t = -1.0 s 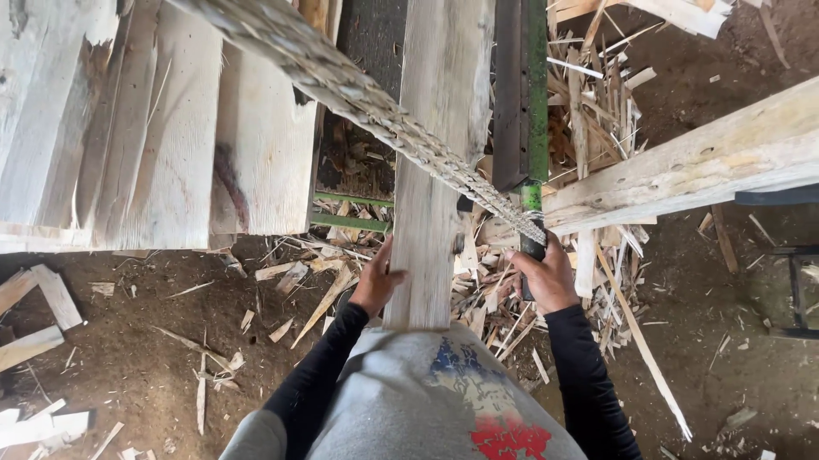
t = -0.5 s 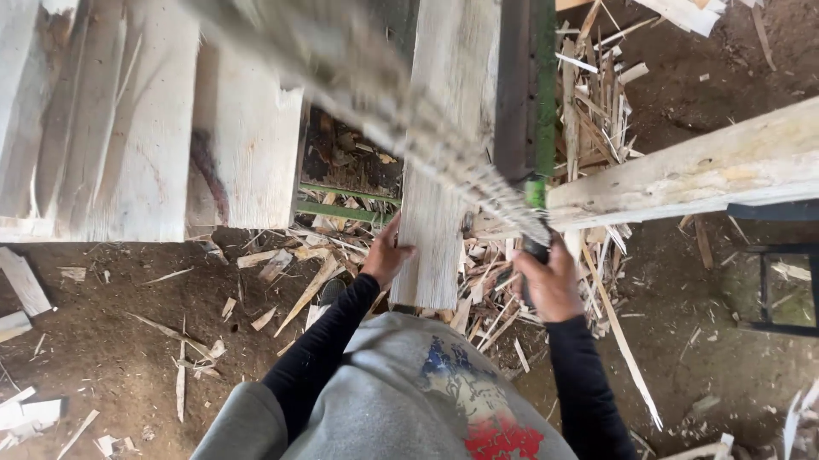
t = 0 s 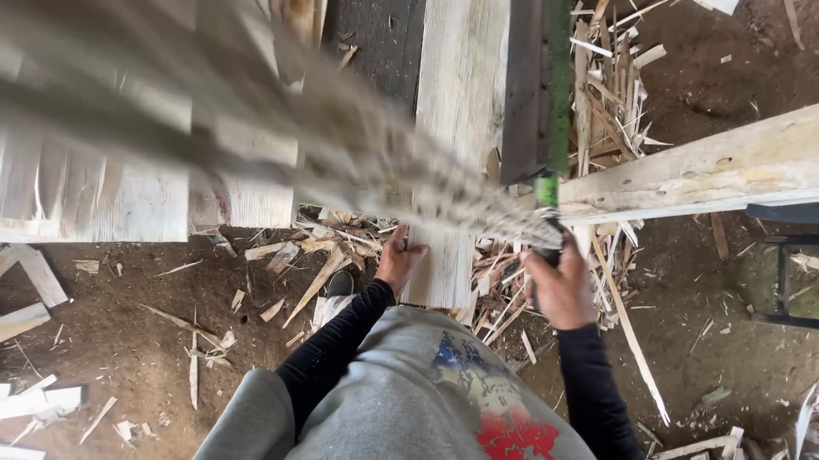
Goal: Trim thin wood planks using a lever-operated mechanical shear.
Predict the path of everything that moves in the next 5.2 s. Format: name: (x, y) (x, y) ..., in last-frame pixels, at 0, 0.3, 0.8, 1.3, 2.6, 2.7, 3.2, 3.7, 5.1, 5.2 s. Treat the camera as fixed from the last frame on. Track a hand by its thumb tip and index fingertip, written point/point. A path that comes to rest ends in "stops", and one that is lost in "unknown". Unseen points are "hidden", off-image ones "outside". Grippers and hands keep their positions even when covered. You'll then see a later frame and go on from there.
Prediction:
long thin pale wood plank: (453, 134) (454, 125) (455, 125) (439, 117) (430, 124) (425, 130) (286, 169) (72, 350) hidden hidden
green shear lever with blade and black handle: (543, 118) (523, 124) (501, 148) (526, 126) (456, 71) stops
left hand: (423, 252)/(411, 223) (423, 227)/(409, 200) (434, 194)/(420, 162) (398, 215)/(397, 191) (404, 150)/(422, 154) (401, 153)/(415, 150) (297, 209)/(291, 196) (68, 393)/(64, 384) (191, 268)/(204, 257) (194, 262)/(203, 251)
right hand: (523, 254)/(538, 229) (499, 253)/(511, 238) (482, 268)/(506, 253) (510, 260)/(514, 253) (455, 315)/(466, 300) (450, 316)/(454, 303) (423, 291)/(429, 271) (306, 341)/(297, 312) (282, 313)/(285, 299) (283, 308)/(285, 296)

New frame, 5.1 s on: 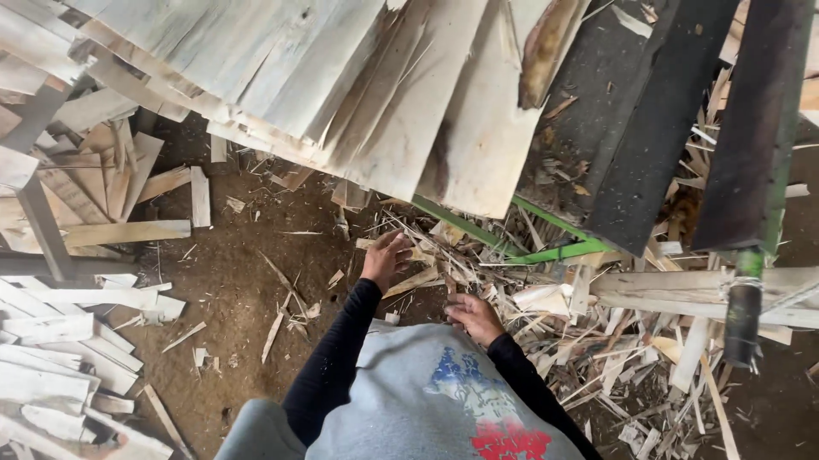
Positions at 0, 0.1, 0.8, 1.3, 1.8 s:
left hand: (400, 238)/(402, 233) (406, 234)/(406, 227) (368, 167)/(350, 144) (368, 152)/(365, 150) (368, 149)/(363, 144)
right hand: (447, 310)/(445, 298) (449, 306)/(447, 297) (446, 207)/(461, 192) (441, 193)/(443, 184) (398, 140)/(419, 132)

